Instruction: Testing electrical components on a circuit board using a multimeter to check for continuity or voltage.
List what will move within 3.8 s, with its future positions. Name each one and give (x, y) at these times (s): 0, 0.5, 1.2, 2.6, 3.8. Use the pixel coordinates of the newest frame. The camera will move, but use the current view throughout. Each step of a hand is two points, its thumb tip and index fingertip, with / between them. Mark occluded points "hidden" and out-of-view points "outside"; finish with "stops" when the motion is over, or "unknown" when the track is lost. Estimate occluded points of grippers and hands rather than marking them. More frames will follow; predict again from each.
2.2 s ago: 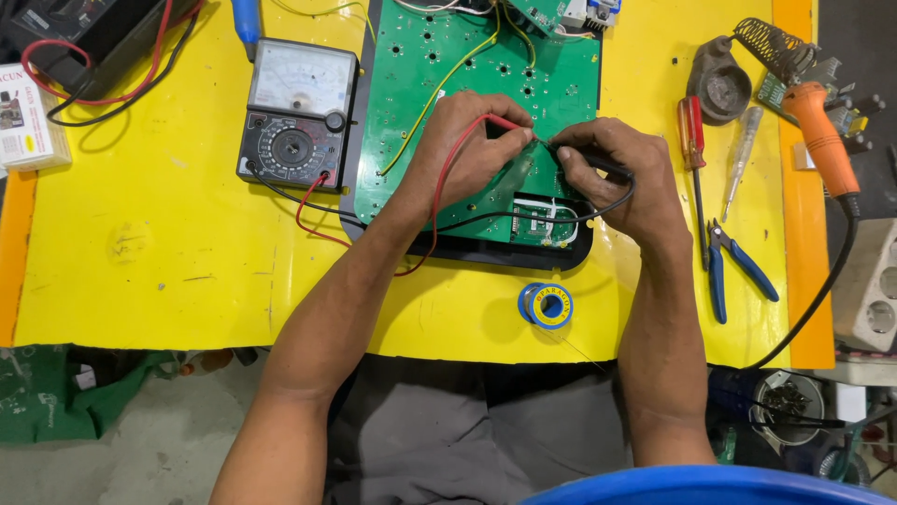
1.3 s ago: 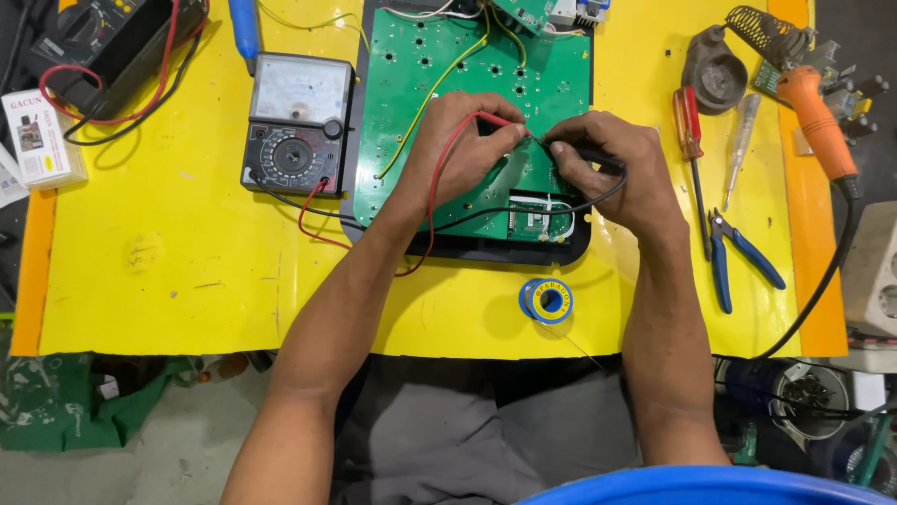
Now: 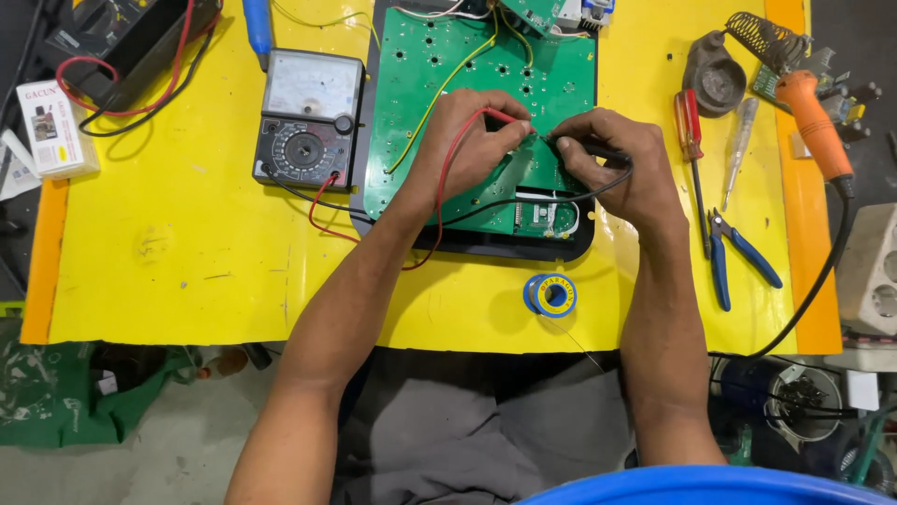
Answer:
red multimeter probe: (503, 116) (506, 121) (506, 123) (505, 135) (504, 134)
black multimeter probe: (591, 149) (595, 149) (593, 149) (594, 175) (597, 170)
left hand: (530, 124)/(530, 123) (530, 127)/(534, 126) (528, 132)/(536, 123) (524, 148)/(532, 144) (522, 146)/(527, 154)
right hand: (563, 142)/(558, 139) (567, 143)/(558, 139) (561, 143)/(557, 133) (566, 171)/(554, 163) (566, 164)/(555, 161)

